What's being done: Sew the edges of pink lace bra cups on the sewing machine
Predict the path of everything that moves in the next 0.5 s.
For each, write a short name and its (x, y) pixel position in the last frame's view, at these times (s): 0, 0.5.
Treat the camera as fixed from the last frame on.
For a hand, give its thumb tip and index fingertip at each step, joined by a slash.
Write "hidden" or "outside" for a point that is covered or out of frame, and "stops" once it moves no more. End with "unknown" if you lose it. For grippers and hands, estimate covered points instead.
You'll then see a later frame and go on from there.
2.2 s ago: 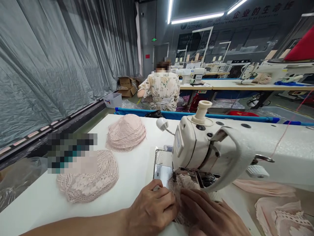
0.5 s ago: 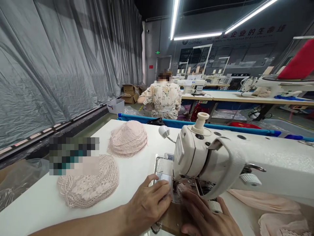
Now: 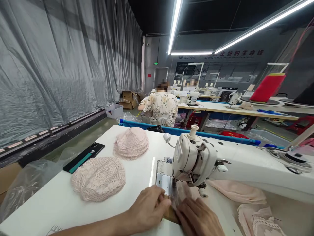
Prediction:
pink lace bra cup: (184, 194) outside
left hand: (179, 198)/(177, 201) outside
right hand: (192, 207)/(191, 213) outside

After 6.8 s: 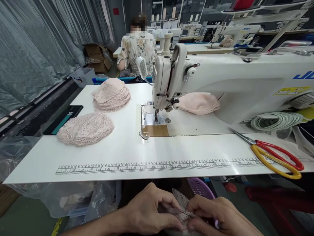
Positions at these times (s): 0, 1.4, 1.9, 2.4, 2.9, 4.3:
pink lace bra cup: (181, 215) (174, 225) (172, 227) (172, 230) (175, 226) (172, 231)
left hand: (198, 229)/(196, 219) outside/(179, 231) (176, 227)/(181, 227) (177, 232)/(181, 229) outside/(175, 233) (172, 225)/(179, 225)
right hand: (196, 216)/(200, 223) (188, 222)/(197, 221) (188, 223)/(194, 219) (188, 231)/(193, 233) (189, 223)/(203, 224) (190, 227)/(201, 228)

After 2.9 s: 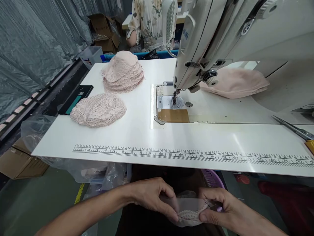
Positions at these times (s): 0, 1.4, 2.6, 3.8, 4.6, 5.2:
pink lace bra cup: (189, 211) (185, 214) (184, 213) (182, 212) (178, 211) (179, 215)
left hand: (196, 225)/(189, 216) (187, 211)/(192, 209) (188, 230)/(191, 213) (188, 221)/(188, 210) (183, 220)/(184, 212) (183, 222)/(185, 215)
right hand: (206, 211)/(219, 214) (206, 215)/(217, 217) (199, 215)/(212, 221) (202, 218)/(203, 219) (198, 219)/(198, 220) (196, 227)/(196, 222)

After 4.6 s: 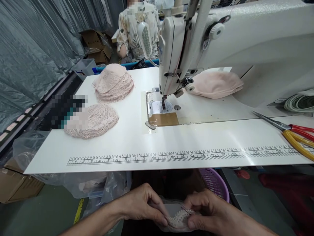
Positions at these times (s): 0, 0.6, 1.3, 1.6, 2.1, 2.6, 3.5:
pink lace bra cup: (177, 216) (177, 220) (181, 221) (180, 220) (180, 217) (178, 218) (182, 225)
left hand: (182, 225)/(183, 217) (181, 227)/(183, 219) (188, 234)/(190, 222) (181, 230)/(189, 217) (191, 232)/(189, 223) (189, 225)/(185, 225) (201, 225)/(190, 222)
right hand: (196, 222)/(197, 224) (194, 231)/(195, 226) (193, 218)/(209, 229) (195, 219)/(207, 231) (189, 211)/(202, 225) (189, 215)/(198, 226) (196, 219)/(209, 230)

